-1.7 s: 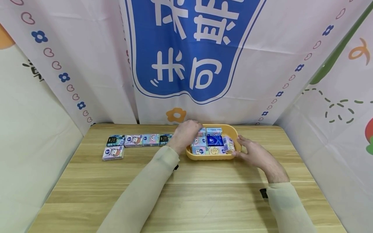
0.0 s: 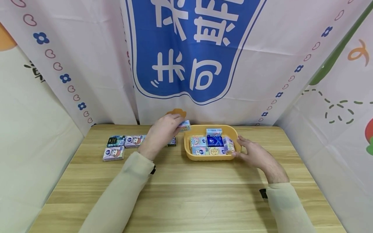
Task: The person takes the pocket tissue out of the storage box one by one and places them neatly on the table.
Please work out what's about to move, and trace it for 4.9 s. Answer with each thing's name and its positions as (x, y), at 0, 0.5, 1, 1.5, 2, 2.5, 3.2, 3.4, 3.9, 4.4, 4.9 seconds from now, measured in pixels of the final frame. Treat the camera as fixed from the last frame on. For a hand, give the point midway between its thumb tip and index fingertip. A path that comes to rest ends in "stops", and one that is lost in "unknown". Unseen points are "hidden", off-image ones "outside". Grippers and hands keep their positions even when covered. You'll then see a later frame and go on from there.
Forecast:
light blue tissue pack with yellow cartoon: (183, 126) (170, 129) (159, 135) (149, 142) (139, 150) (133, 154) stops
left hand: (179, 125) (167, 128) (155, 134) (145, 142) (135, 149) (130, 152) (129, 149) (130, 151) (129, 153) (135, 151) (150, 148)

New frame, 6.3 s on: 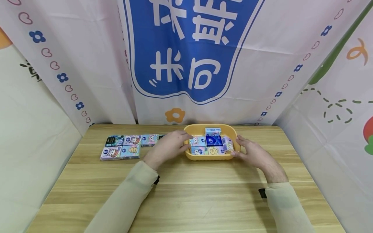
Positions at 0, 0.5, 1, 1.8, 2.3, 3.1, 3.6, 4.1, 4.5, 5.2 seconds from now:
light blue tissue pack with pink cartoon: (198, 141) (198, 141) (201, 143) (201, 142) (202, 140) (199, 135) (192, 135) (183, 137) (175, 140) (166, 148)
left hand: (187, 142) (196, 141) (200, 147) (199, 141) (199, 141) (197, 136) (189, 135) (180, 136) (173, 139) (163, 148)

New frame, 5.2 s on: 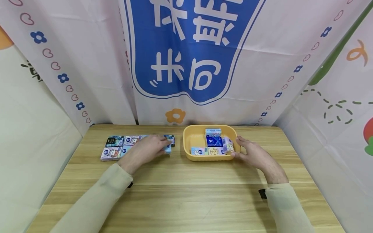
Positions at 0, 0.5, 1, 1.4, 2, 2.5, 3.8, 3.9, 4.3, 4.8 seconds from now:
light blue tissue pack with pink cartoon: (166, 148) (160, 153) (156, 155) (153, 154) (152, 153) hidden (147, 151) stops
left hand: (163, 148) (158, 153) (154, 155) (151, 154) (150, 153) (160, 150) (189, 148) (191, 148) (197, 148) (197, 153)

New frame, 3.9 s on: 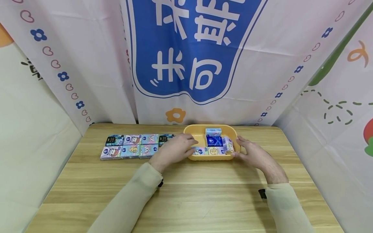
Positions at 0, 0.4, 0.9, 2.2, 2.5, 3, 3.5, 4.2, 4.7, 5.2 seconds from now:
blue-green tissue pack with white cartoon: (200, 151) (200, 151) (204, 151) (204, 150) (203, 150) (201, 149) (196, 146) (186, 145) (178, 146) (170, 148)
left hand: (191, 148) (198, 148) (197, 152) (201, 149) (202, 149) (200, 144) (196, 140) (185, 140) (179, 140) (172, 141)

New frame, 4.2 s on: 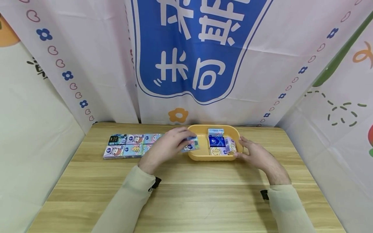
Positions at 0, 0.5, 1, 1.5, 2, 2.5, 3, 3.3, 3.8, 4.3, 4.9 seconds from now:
blue-green tissue pack with white cartoon: (190, 145) (182, 146) (173, 148) (169, 150) (167, 151) (168, 149) (172, 149) stops
left hand: (188, 140) (182, 140) (175, 141) (172, 144) (171, 144) (169, 144) (174, 141) (181, 141) (190, 144) (199, 144) (210, 139)

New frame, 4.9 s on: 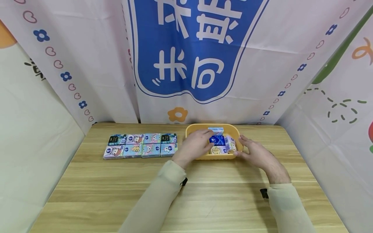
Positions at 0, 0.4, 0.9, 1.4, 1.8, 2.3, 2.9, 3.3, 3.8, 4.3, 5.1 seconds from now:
pale blue patterned tissue pack: (216, 130) (216, 130) (219, 130) (213, 131) (211, 131) (209, 132) (205, 132) (204, 129) (197, 129) (185, 131) (162, 138)
left hand: (210, 138) (216, 137) (218, 136) (211, 133) (206, 130) (204, 133) (199, 131) (198, 129) (191, 128) (179, 131) (156, 137)

